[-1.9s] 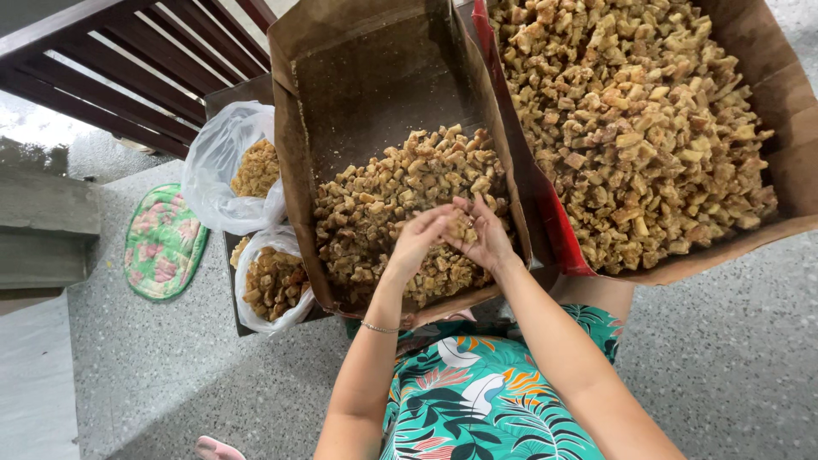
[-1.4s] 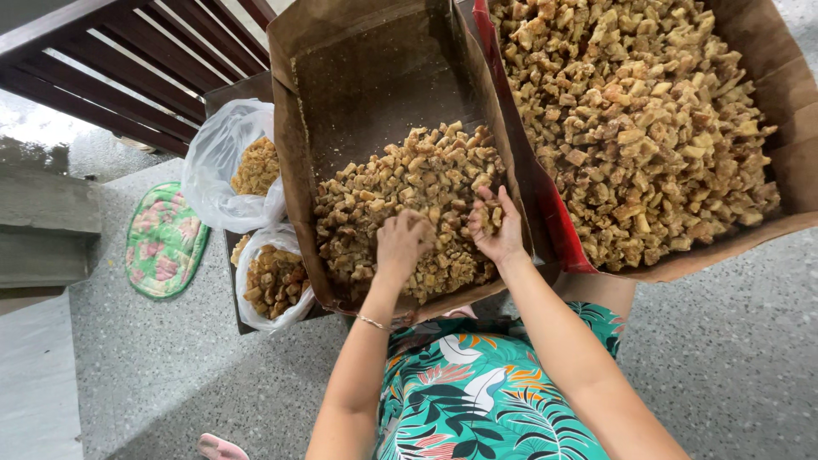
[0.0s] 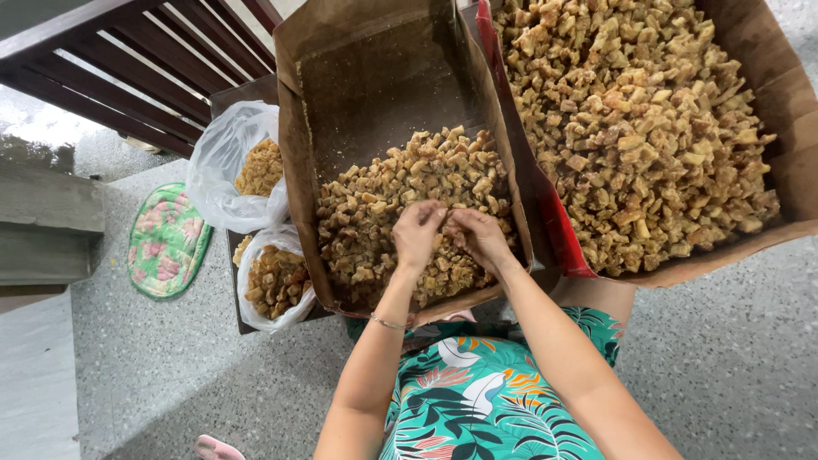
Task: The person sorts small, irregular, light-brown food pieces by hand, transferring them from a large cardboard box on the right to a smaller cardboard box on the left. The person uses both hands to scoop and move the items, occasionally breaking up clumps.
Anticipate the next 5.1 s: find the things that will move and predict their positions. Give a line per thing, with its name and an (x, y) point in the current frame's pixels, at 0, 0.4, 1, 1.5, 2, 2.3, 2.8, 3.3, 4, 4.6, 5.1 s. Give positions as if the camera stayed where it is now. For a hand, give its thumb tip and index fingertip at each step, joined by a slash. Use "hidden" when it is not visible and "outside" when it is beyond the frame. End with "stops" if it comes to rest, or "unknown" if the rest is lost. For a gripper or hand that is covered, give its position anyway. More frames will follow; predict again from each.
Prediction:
handful of light-brown food pieces: (458, 233) (478, 226) (473, 230) (466, 229) (464, 233) (467, 236) (474, 224) (468, 231) (469, 228) (484, 220) (643, 88)
left hand: (440, 212)/(437, 204) (413, 206)/(415, 187) (416, 218)/(425, 209) (443, 219)/(433, 205) (447, 213)/(443, 211) (428, 203)/(439, 207) (461, 203)/(466, 192) (441, 216)/(440, 190) (433, 201)/(439, 199) (444, 242)/(424, 210) (441, 241)/(426, 212)
right hand: (460, 212)/(449, 212) (491, 194)/(474, 199) (482, 194)/(465, 199) (459, 211)/(455, 206) (463, 214)/(456, 202) (466, 210)/(459, 201) (496, 191)/(461, 194) (477, 199)/(458, 203) (475, 200)/(459, 201) (493, 190)/(481, 195) (718, 32)/(698, 47)

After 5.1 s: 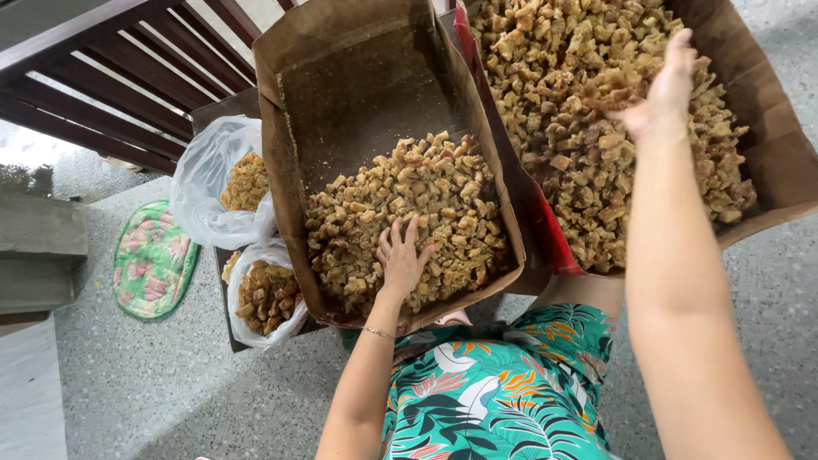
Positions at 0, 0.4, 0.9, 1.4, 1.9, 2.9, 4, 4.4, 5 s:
left hand: (432, 247)/(416, 218) (427, 243)/(421, 232) (427, 236)/(425, 219) (421, 206)/(432, 198) (432, 216)/(434, 196) (427, 217)/(432, 213) (405, 236)/(394, 218) (408, 222)/(415, 204) (413, 211)/(418, 190)
right hand: (689, 33)/(672, 48) (511, 156)/(501, 160) (469, 201)/(455, 204) (474, 197)/(437, 200) (448, 218)/(437, 210) (455, 213)/(441, 215) (470, 206)/(455, 207) (458, 211)/(445, 206) (457, 211)/(444, 209)

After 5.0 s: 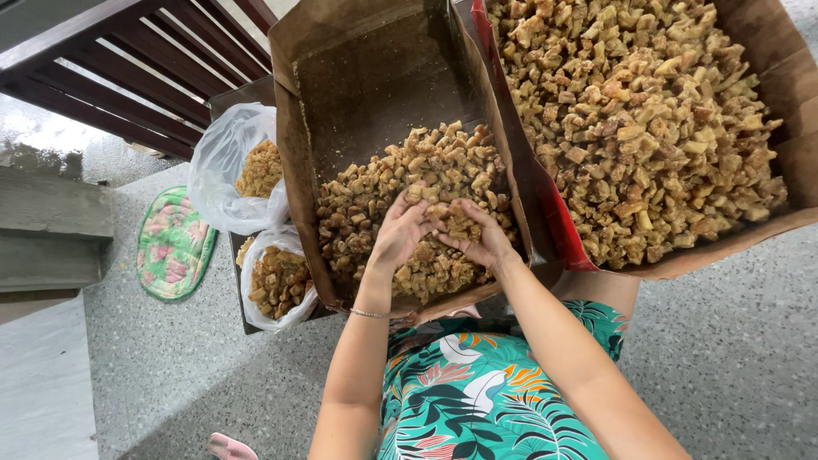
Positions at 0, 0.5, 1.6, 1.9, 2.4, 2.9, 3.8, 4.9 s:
handful of light-brown food pieces: hidden hidden hidden hidden (447, 220) (455, 225) (476, 217) (459, 225)
left hand: (421, 201)/(427, 181) (437, 197)/(437, 178) (414, 194)/(438, 193) (406, 194)/(438, 202) (445, 223)/(445, 196) (444, 219)/(441, 205) (431, 212)/(434, 194) (434, 205)/(442, 196)
right hand: (466, 203)/(453, 200) (481, 193)/(450, 197) (449, 203)/(448, 186) (460, 209)/(455, 197) (454, 213)/(444, 200) (460, 206)/(451, 206) (488, 185)/(470, 193) (459, 209)/(452, 208)

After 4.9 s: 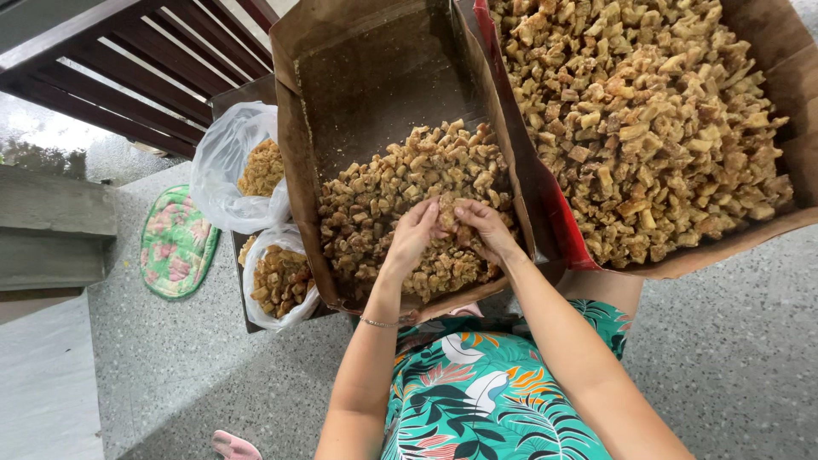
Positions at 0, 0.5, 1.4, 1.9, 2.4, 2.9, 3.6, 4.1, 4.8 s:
left hand: (435, 205)/(443, 196) (448, 218)/(436, 201) (420, 208)/(423, 204) (437, 211)/(442, 205) (447, 214)/(445, 204) (473, 227)/(470, 200) (436, 211)/(431, 187) (443, 217)/(442, 210) (454, 222)/(461, 205)
right hand: (460, 209)/(453, 207) (462, 204)/(450, 206) (458, 209)/(449, 199) (461, 203)/(444, 208) (460, 208)/(450, 211) (485, 192)/(462, 193) (460, 208)/(447, 206) (452, 216)/(445, 217) (473, 195)/(456, 199)

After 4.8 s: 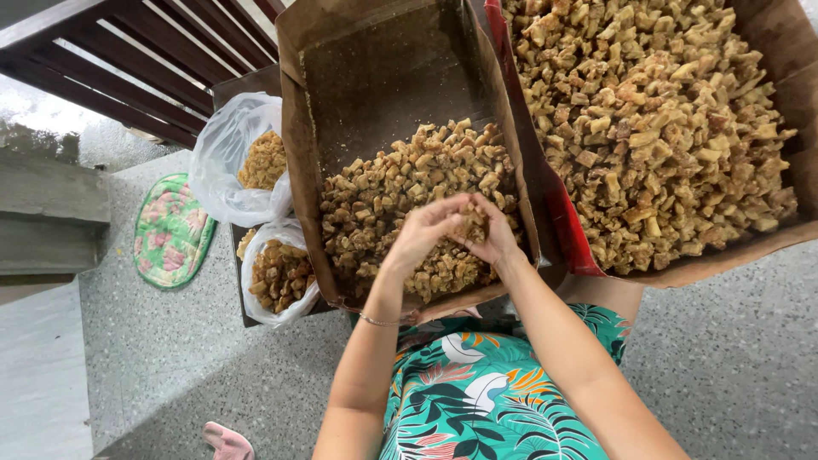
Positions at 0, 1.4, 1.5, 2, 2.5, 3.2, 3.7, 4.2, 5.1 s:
handful of light-brown food pieces: (472, 224) (467, 218) (469, 218) (468, 219) (468, 221) (468, 216) (652, 124) hidden hidden
left hand: (458, 220)/(465, 203) (447, 192)/(448, 189) (449, 192)/(452, 189) (408, 172)/(444, 189) (433, 192)/(441, 177) (404, 197)/(398, 180) (363, 218)/(346, 196) (390, 224)/(379, 206) (417, 215)/(412, 201)
right hand: (478, 194)/(460, 197) (485, 188)/(457, 189) (488, 187)/(455, 189) (486, 190)/(462, 189) (479, 196)/(459, 188) (482, 188)/(461, 185) (683, 78)/(678, 71) (493, 171)/(483, 173) (474, 196)/(456, 191)

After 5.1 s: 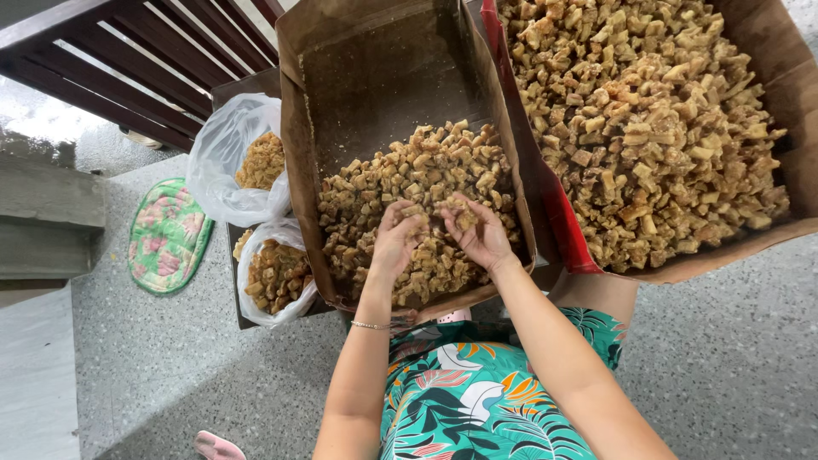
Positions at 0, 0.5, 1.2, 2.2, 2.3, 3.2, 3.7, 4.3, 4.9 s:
handful of light-brown food pieces: (463, 216) (458, 220) (457, 220) (472, 224) (472, 215) (476, 216) (479, 211) (473, 216) (475, 218)
left hand: (417, 217)/(412, 204) (444, 216)/(440, 205) (446, 218)/(451, 205) (469, 229)/(469, 219) (463, 225)/(464, 215) (464, 216)/(460, 196) (468, 225)/(463, 209) (454, 208)/(458, 201) (433, 205)/(444, 188)
right hand: (474, 199)/(456, 194) (469, 202)/(456, 205) (471, 198)/(449, 199) (486, 199)/(463, 204) (490, 201)/(464, 198) (495, 192)/(457, 188) (499, 191)/(464, 184) stops

